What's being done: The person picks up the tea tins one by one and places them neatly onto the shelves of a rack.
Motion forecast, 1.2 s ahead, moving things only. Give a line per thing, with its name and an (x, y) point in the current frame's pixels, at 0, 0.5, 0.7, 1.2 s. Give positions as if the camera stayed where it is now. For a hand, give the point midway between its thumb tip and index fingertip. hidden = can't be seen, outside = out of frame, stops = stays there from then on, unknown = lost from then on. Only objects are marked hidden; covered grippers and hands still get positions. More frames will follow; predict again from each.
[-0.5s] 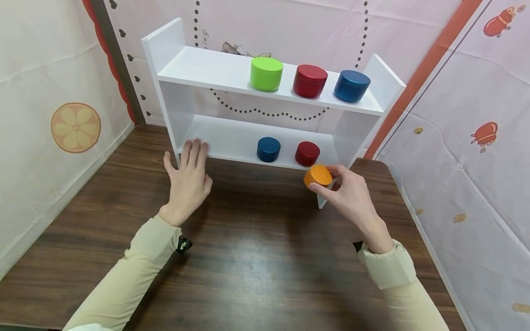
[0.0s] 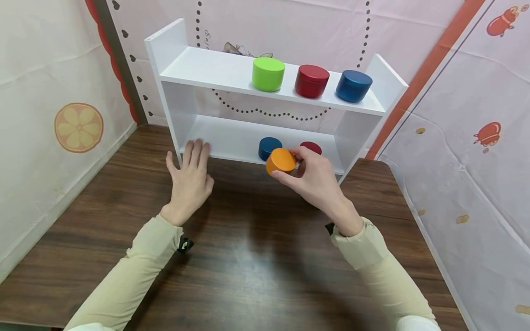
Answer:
orange round tea tin: (281, 162) (247, 143) (239, 139) (234, 141)
right hand: (276, 165) (243, 144) (234, 140) (229, 142)

